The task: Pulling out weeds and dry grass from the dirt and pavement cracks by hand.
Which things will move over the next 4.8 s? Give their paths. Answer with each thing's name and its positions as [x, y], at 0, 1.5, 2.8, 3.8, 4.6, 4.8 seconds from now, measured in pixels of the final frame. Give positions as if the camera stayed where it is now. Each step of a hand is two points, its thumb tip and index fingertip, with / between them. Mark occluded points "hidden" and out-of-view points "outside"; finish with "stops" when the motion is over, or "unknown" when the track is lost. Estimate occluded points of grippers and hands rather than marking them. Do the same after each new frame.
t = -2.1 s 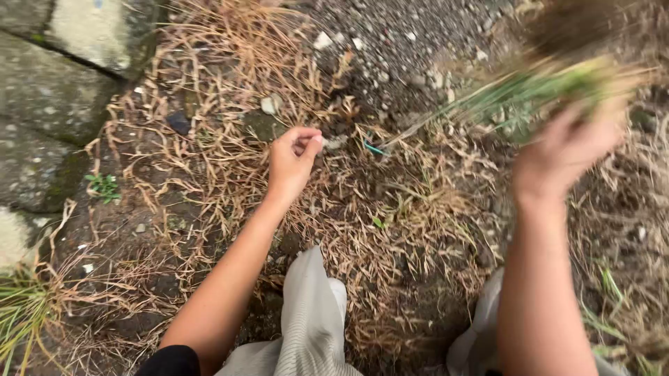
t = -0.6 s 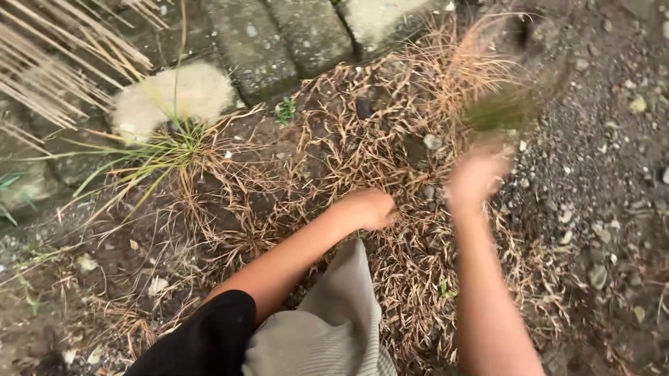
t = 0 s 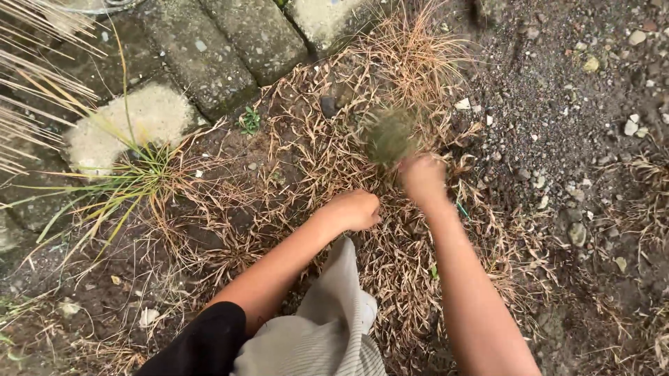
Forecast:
bunch of yellow-green and dry grass: [148, 180] [148, 180] [148, 180] [148, 180] [119, 332] [146, 319]
left hand: [374, 222]/[363, 221] outside [392, 183]/[406, 162] [219, 269]/[218, 228] [119, 335]/[93, 327] [150, 324]/[142, 325]
right hand: [434, 138]/[421, 160] outside [359, 156]/[330, 123] [163, 168]/[154, 157] [171, 324]/[167, 321] [168, 331]/[172, 329]

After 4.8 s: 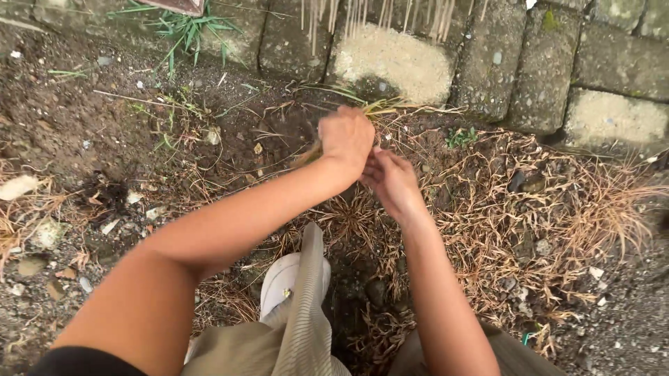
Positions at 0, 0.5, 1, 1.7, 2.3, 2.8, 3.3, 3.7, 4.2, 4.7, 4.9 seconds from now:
bunch of yellow-green and dry grass: [358, 123] [361, 132] [366, 134] [367, 135] [371, 133] [371, 158] [385, 154] [379, 138] [382, 146] [400, 166] [414, 183]
left hand: [351, 128]/[343, 123] [350, 160]/[351, 157] [350, 167]/[350, 164] [353, 170]/[352, 162] [374, 168]/[346, 165] [372, 151]/[363, 144] [384, 136]/[388, 142] [384, 139]/[392, 154] [385, 152]/[384, 155] [398, 195]/[401, 193] [407, 189]/[399, 194]
right hand: [380, 146]/[366, 147] [372, 109]/[356, 114] [374, 116]/[368, 125] [378, 118]/[371, 125] [409, 118]/[406, 125] [358, 113]/[395, 97] [367, 116]/[392, 113] [374, 108]/[376, 124] [391, 105]/[392, 120] [421, 135]/[408, 133] [447, 143]/[422, 152]

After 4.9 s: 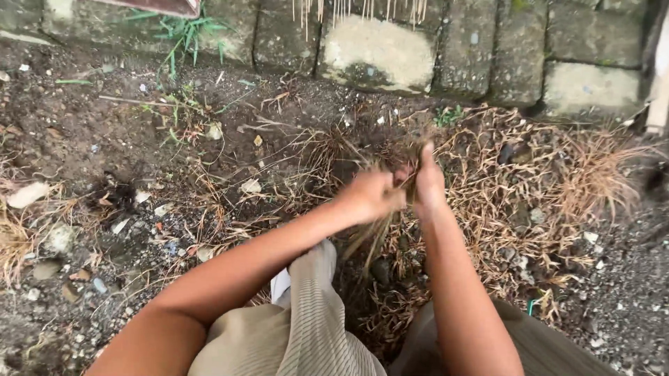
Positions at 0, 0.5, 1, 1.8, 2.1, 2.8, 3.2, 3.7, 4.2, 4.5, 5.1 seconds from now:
bunch of yellow-green and dry grass: [402, 186] [379, 188] [371, 183] [350, 160] [408, 160] [662, 226] [567, 164] [468, 132] [481, 129] [487, 126] [553, 167]
left hand: [395, 192]/[388, 197] [355, 165]/[327, 120] [317, 160]/[311, 150] [347, 178]/[344, 170] [389, 194]/[395, 171] [407, 170]/[402, 171] [433, 145]/[431, 130] [439, 123]/[443, 100] [435, 117]/[436, 105] [426, 121]/[426, 111] [416, 125]/[416, 115]
right hand: [428, 144]/[406, 155] [394, 144]/[400, 151] [370, 149]/[367, 156] [345, 146]/[342, 152] [413, 148]/[404, 160] [623, 189]/[620, 196] [552, 146]/[543, 162] [464, 142]/[458, 115] [461, 111]/[464, 104] [459, 111]/[466, 105] [564, 166]/[558, 168]

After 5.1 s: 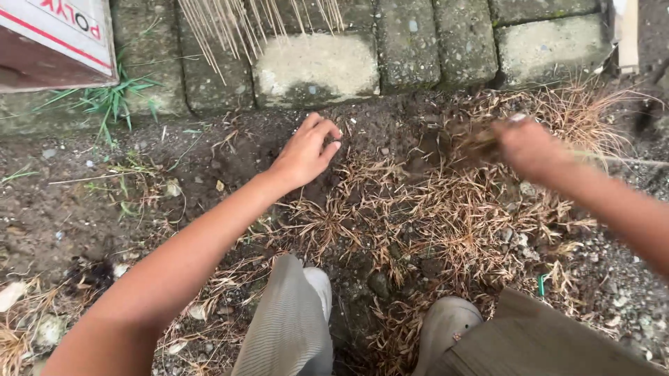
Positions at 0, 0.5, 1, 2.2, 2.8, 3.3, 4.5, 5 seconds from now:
bunch of yellow-green and dry grass: [497, 144] [557, 139] [453, 149] [512, 196] [546, 152] [565, 147] [568, 143] [537, 196]
left hand: [335, 148]/[333, 138] [348, 144]/[347, 136] [395, 141]/[396, 124] [468, 167]/[468, 170] [454, 158]/[458, 157] [484, 153]/[486, 153] [512, 156]/[511, 158] [458, 186]/[462, 183]
right hand: [506, 141]/[503, 143] [547, 162]/[543, 164] [452, 149]/[435, 125] [512, 190]/[497, 182] [527, 125]/[513, 100] [524, 125]/[504, 107] [525, 130]/[533, 139] [523, 192]/[527, 199]

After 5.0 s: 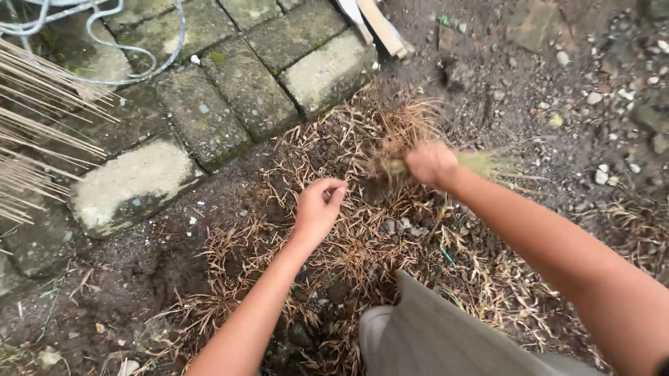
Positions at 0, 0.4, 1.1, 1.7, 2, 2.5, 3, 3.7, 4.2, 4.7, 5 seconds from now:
bunch of yellow-green and dry grass: [423, 159] [408, 136] [426, 116] [430, 123] [428, 129] [394, 202] [373, 160] [391, 153] [407, 138] [407, 123] [408, 132]
left hand: [342, 190]/[346, 185] [356, 182]/[359, 176] [384, 136]/[388, 133] [345, 181]/[348, 176] [347, 177]/[351, 171] [356, 173]/[361, 167] [332, 182]/[336, 175] [333, 183]/[336, 176] [333, 184]/[337, 177] stops
right hand: [411, 161]/[419, 164] [411, 142]/[401, 127] [401, 109]/[409, 105] [403, 109]/[408, 117] [401, 116]/[406, 122] [387, 193]/[389, 194] [379, 149]/[372, 140] [383, 141]/[369, 125] [385, 139]/[377, 124] [398, 128]/[392, 116] [391, 136]/[392, 133]

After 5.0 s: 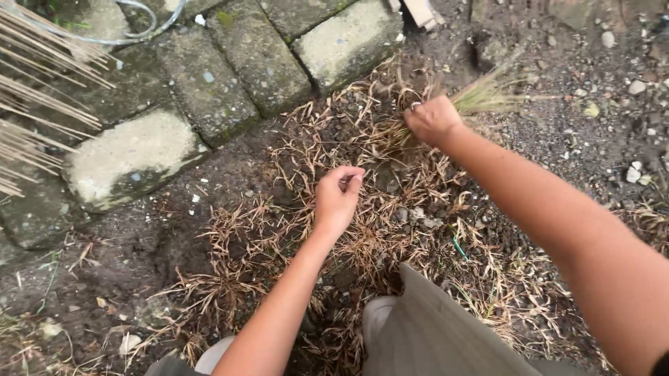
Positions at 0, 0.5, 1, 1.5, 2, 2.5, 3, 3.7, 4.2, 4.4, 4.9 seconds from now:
bunch of yellow-green and dry grass: [439, 115] [442, 169] [542, 207] [610, 331] [608, 294] outside hidden hidden hidden hidden hidden
left hand: [360, 178]/[365, 171] [363, 179]/[369, 173] [444, 139]/[439, 152] [627, 267]/[628, 269] [623, 268]/[626, 254] outside [473, 185]/[454, 186] outside [135, 363]/[131, 363] [122, 364]/[127, 358] [115, 265]/[116, 260]
right hand: [419, 118]/[421, 116] [442, 166]/[438, 161] [554, 230]/[559, 192] [619, 321]/[611, 318] [599, 281]/[588, 272] outside [511, 234]/[527, 225] [234, 337]/[195, 348] outside outside/[190, 375] [198, 251]/[188, 256]

